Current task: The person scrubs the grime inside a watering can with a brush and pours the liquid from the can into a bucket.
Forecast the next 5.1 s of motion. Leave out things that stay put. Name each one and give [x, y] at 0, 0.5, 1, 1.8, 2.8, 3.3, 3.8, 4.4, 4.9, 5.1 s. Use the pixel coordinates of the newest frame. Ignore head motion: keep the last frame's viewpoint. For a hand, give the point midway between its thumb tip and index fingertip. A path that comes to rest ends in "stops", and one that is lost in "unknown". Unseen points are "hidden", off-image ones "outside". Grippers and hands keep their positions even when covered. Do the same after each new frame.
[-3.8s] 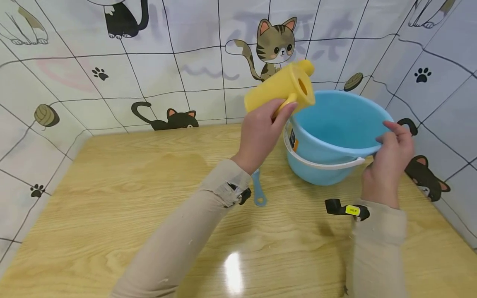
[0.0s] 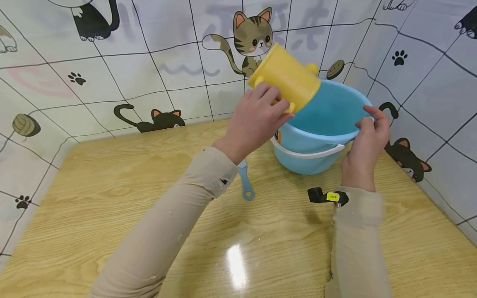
left hand: [289, 112] [289, 114] [287, 117] [281, 113] [279, 118] [276, 120] [275, 119] stops

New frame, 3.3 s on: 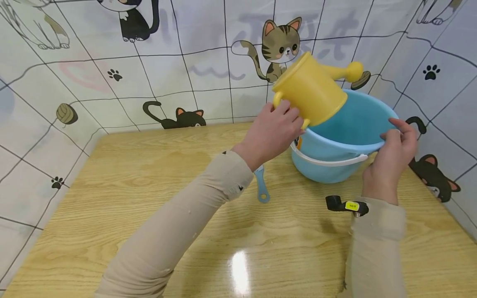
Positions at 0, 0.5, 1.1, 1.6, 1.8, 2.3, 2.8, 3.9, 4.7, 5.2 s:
yellow watering can: [311, 89] [313, 89] [311, 89] [310, 89] [310, 89] [302, 90] [292, 91] [277, 93] [248, 125] [229, 139]
left hand: [301, 127] [300, 127] [298, 127] [298, 128] [297, 129] [300, 132] [302, 133] [295, 132] [259, 136] [226, 146]

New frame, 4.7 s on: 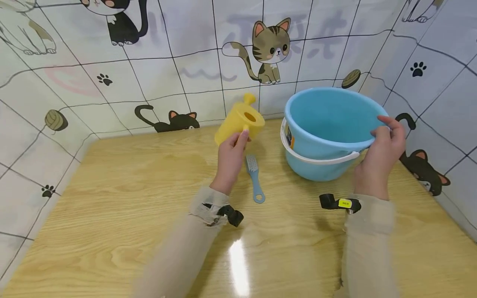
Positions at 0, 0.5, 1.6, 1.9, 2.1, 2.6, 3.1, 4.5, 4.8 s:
yellow watering can: [240, 126] [223, 141] [167, 148] [160, 151] [160, 152] [161, 153] [161, 155] stops
light blue plastic bucket: [332, 133] [332, 133] [332, 133] [332, 133] [332, 133] [332, 133] [332, 133] [307, 128] [308, 125]
left hand: [252, 137] [219, 148] [155, 154] [148, 157] [148, 160] [154, 161] [156, 166] [142, 152] [139, 152]
right hand: [382, 122] [382, 123] [379, 126] [379, 125] [380, 125] [381, 126] [376, 125] [335, 108] [331, 101]

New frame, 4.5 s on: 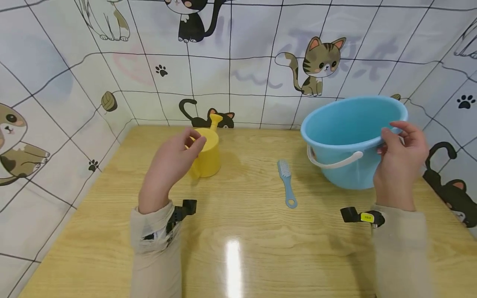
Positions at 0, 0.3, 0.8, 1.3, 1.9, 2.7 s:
light blue plastic bucket: [354, 141] [356, 137] [337, 121] [313, 104] [284, 100] hidden
left hand: [206, 141] [203, 142] [195, 153] [192, 156] [191, 155] unknown
right hand: [393, 125] [391, 117] [373, 103] [341, 88] [306, 86] unknown

